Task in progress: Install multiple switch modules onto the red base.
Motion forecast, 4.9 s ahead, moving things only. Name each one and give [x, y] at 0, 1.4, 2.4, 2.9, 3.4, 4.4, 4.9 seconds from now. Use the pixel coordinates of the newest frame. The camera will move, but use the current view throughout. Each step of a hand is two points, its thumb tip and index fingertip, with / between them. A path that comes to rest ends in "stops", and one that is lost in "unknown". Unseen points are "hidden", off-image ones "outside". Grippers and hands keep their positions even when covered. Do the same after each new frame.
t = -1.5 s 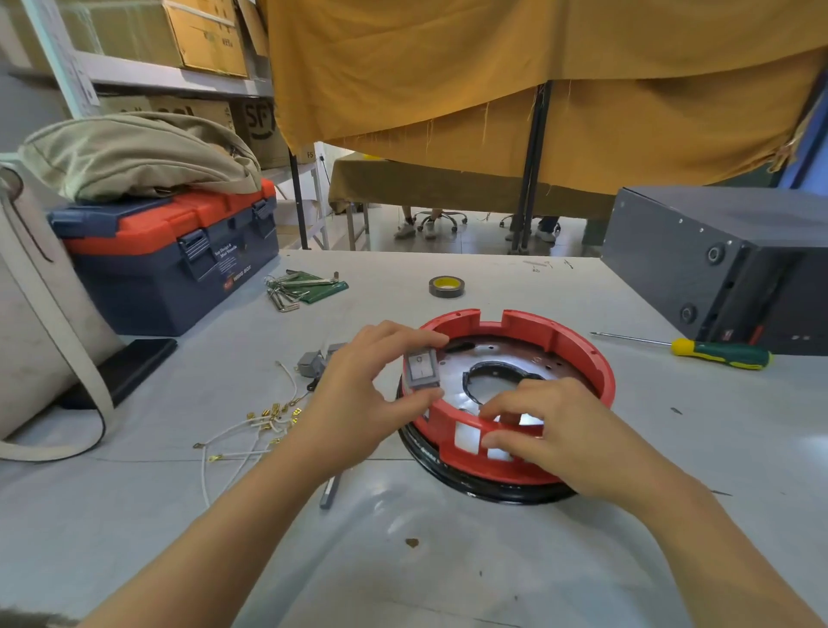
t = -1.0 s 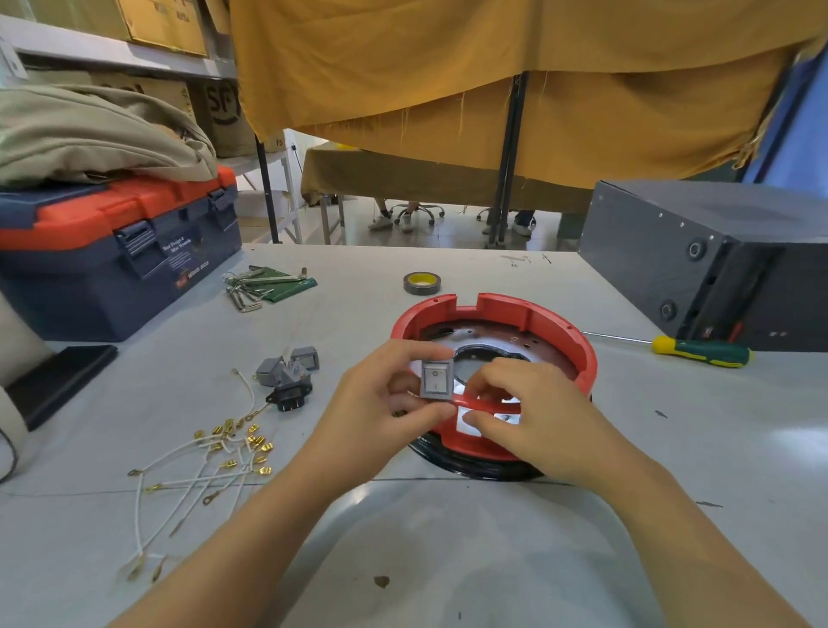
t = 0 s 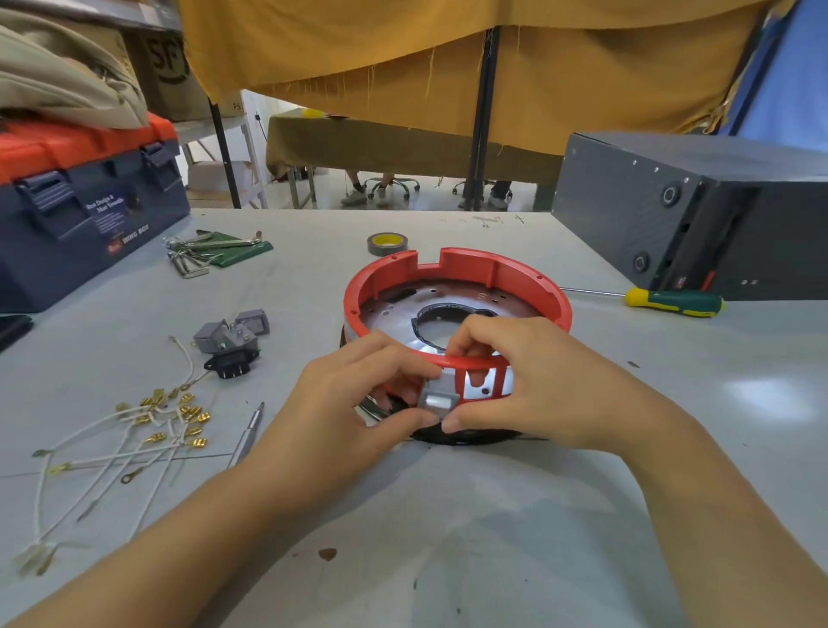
round red base with black rim: [457, 341] [458, 339] [447, 343] [448, 342] [445, 337] [434, 332] [434, 332]
gray square switch module: [439, 395] [440, 386] [438, 389] [440, 386] [432, 377] [410, 371] [412, 371]
left hand: [436, 411]/[444, 377] [449, 405]/[421, 389] [435, 397]/[433, 351] [444, 391]/[431, 357] [427, 379]/[420, 345] [401, 376]/[407, 336] [406, 375]/[404, 340]
right hand: [433, 425]/[447, 369] [436, 405]/[451, 348] [446, 398]/[451, 372] [448, 387]/[450, 367] [442, 374]/[444, 360] [427, 386]/[437, 360] [426, 379]/[447, 368]

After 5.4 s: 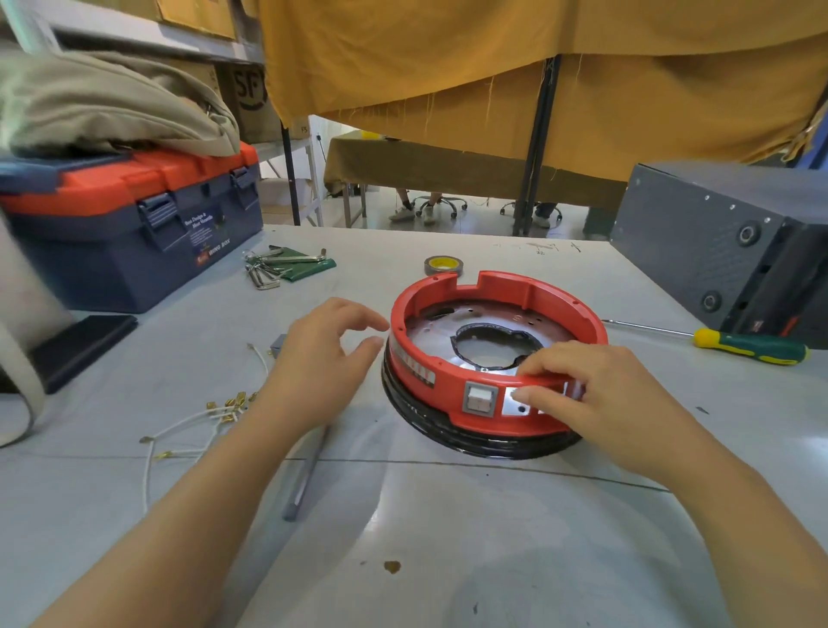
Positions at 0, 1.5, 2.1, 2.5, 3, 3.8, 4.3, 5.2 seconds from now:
gray square switch module: hidden [465, 327] [508, 357] [524, 358] [522, 411] [513, 405] [510, 404] [511, 398]
left hand: [377, 331]/[392, 320] [458, 331]/[466, 296] [484, 351]/[501, 324] [458, 332]/[496, 317] [486, 396]/[503, 367] [515, 421]/[504, 392] [515, 415]/[494, 393] [496, 383]/[502, 352]
right hand: [512, 388]/[507, 385] [505, 365]/[490, 352] [507, 354]/[512, 330] [521, 354]/[523, 337] [522, 423]/[528, 392] [514, 415]/[525, 405] [520, 405]/[522, 398] [523, 375]/[501, 355]

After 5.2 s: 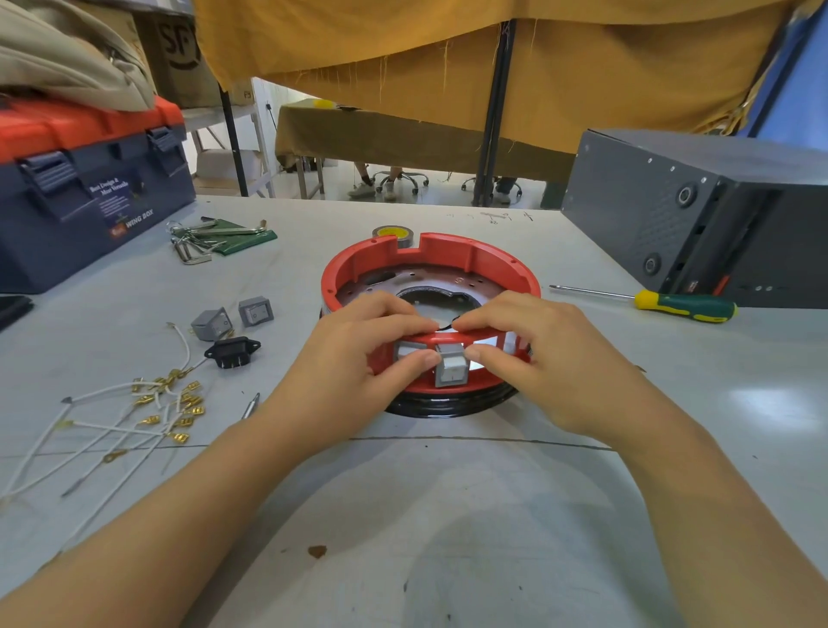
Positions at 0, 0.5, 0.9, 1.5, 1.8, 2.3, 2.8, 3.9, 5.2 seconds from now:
round red base with black rim: [431, 322] [430, 323] [431, 324] [431, 324] [431, 324] [433, 325] [433, 326] [419, 321] [406, 322]
gray square switch module: [450, 365] [451, 364] [448, 363] [448, 361] [448, 361] [448, 363] [446, 366] [386, 357] [386, 357]
gray square switch module: [211, 324] [211, 324] [211, 324] [211, 324] [211, 324] [211, 324] [211, 324] hidden [363, 303]
left hand: [434, 350]/[442, 317] [437, 343]/[443, 322] [434, 339]/[442, 323] [433, 383]/[437, 325] [434, 373]/[436, 327] [434, 359]/[438, 333] [437, 341]/[434, 338] [224, 317]/[251, 300] [360, 301]/[378, 276]
right hand: [462, 340]/[441, 321] [459, 334]/[440, 320] [457, 334]/[442, 325] [449, 374]/[445, 329] [449, 370]/[452, 334] [449, 360]/[446, 335] [451, 339]/[449, 340] [441, 351]/[437, 345] [437, 337]/[431, 317]

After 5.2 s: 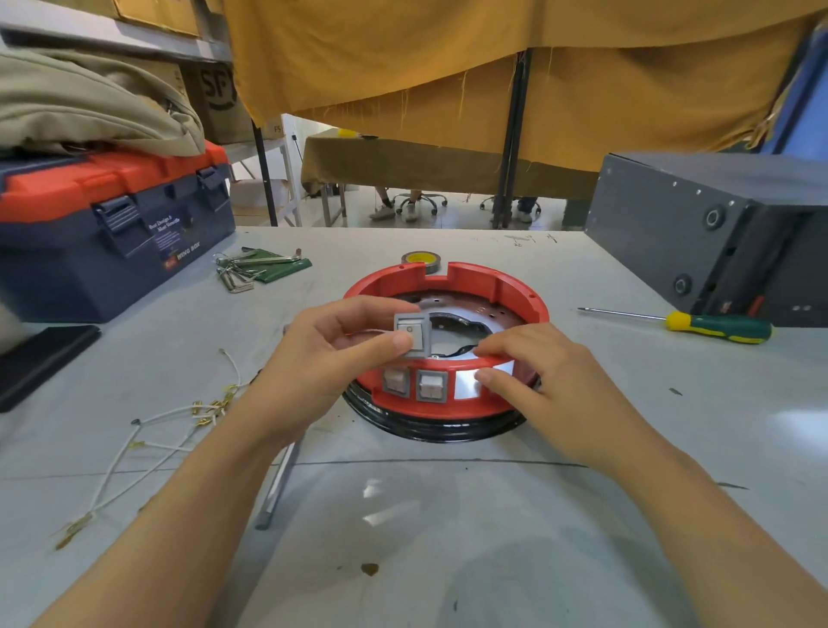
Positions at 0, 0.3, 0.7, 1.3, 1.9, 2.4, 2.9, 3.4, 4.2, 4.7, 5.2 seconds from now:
gray square switch module: [411, 335] [423, 337] [454, 363] [483, 390] [482, 396] [476, 387] [472, 385] stops
left hand: [408, 333]/[423, 309] [415, 333]/[426, 306] [454, 369]/[455, 329] [476, 402]/[475, 363] [481, 404]/[478, 378] [470, 399]/[463, 346] [466, 389]/[465, 348] [465, 387]/[464, 349] [460, 387]/[460, 354] [449, 372]/[461, 350] [448, 362]/[456, 356]
right hand: [475, 364]/[468, 344] [474, 361]/[465, 343] [480, 352]/[475, 327] [487, 398]/[485, 377] [482, 404]/[486, 392] [483, 393]/[486, 387] [478, 388]/[481, 376] [470, 387]/[464, 342] [469, 382]/[462, 344] [480, 366]/[463, 340] [479, 362]/[464, 346]

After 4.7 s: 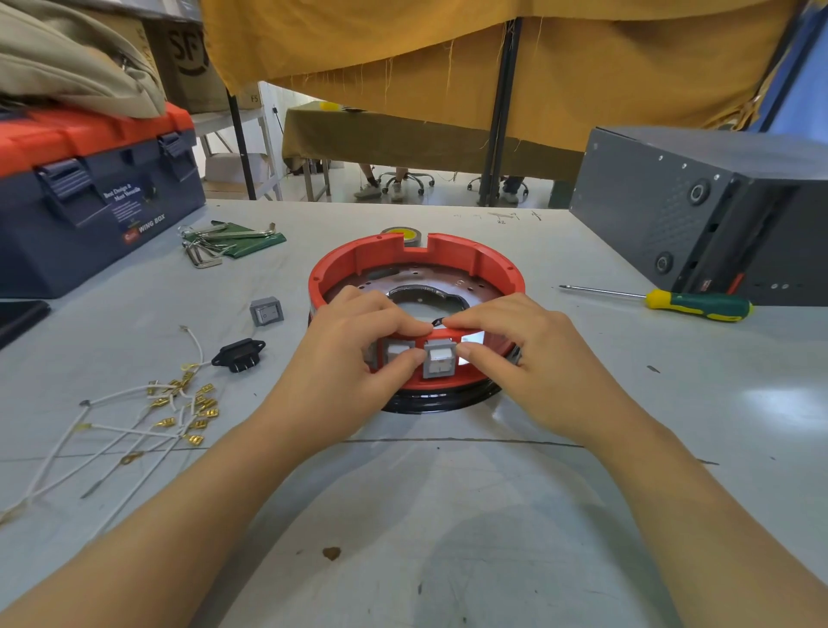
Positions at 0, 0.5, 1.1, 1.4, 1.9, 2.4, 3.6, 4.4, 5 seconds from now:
round red base with black rim: [417, 321] [417, 321] [417, 322] [418, 322] [419, 323] [418, 322] [443, 323] [436, 320] [434, 317]
gray square switch module: [439, 359] [438, 358] [438, 358] [437, 356] [437, 358] [435, 358] [387, 350] stops
gray square switch module: [267, 311] [267, 311] [267, 311] [267, 311] [267, 311] [267, 311] [271, 311] [301, 279] [409, 334]
left hand: [421, 348]/[433, 324] [420, 337]/[429, 331] [420, 356]/[433, 332] [427, 369]/[428, 327] [421, 348]/[426, 329] [421, 339]/[422, 331] [275, 310]/[289, 292] [309, 273]/[308, 239] [416, 341]/[422, 310]
right hand: [453, 341]/[437, 314] [453, 337]/[437, 320] [450, 355]/[434, 318] [444, 366]/[440, 324] [454, 340]/[442, 322] [447, 332]/[441, 324] [464, 344]/[470, 343] [472, 336]/[467, 335] [441, 334]/[440, 316]

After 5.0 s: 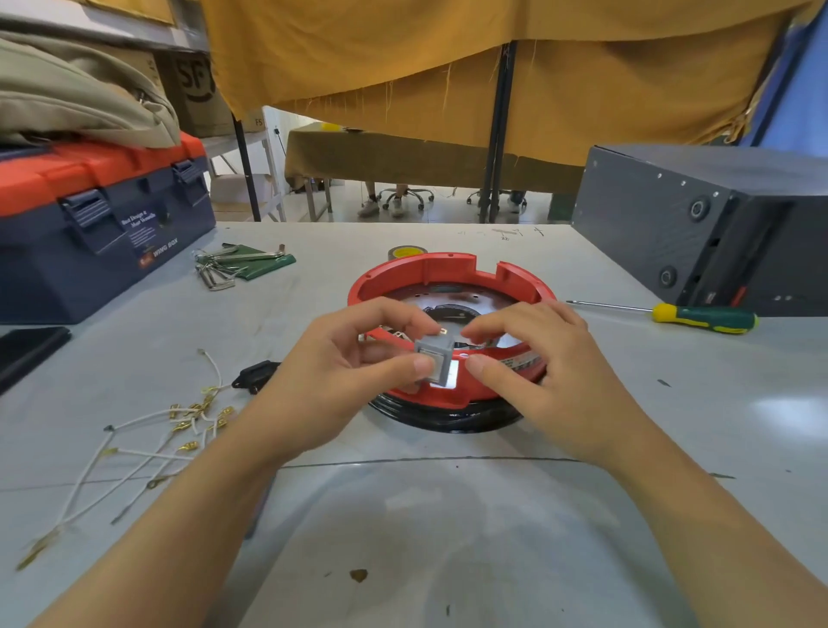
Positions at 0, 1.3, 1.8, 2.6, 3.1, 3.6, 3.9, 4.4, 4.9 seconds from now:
gray square switch module: [433, 359] [455, 351] [438, 345] [453, 388] [461, 396] [446, 397] [440, 396] [450, 382] [457, 379]
left hand: [438, 363]/[442, 334] [454, 368]/[447, 333] [442, 369]/[456, 314] [455, 383]/[454, 360] [348, 309]/[381, 295] [340, 343]/[389, 314] [374, 349]/[400, 318] [469, 402]/[452, 339] [470, 393]/[454, 338]
right hand: [459, 355]/[458, 338] [458, 355]/[458, 354] [444, 360]/[438, 389] [453, 377]/[442, 361] [469, 389]/[467, 379] [460, 392]/[476, 381] [457, 392]/[478, 381] [461, 385]/[470, 372] [464, 385]/[467, 379]

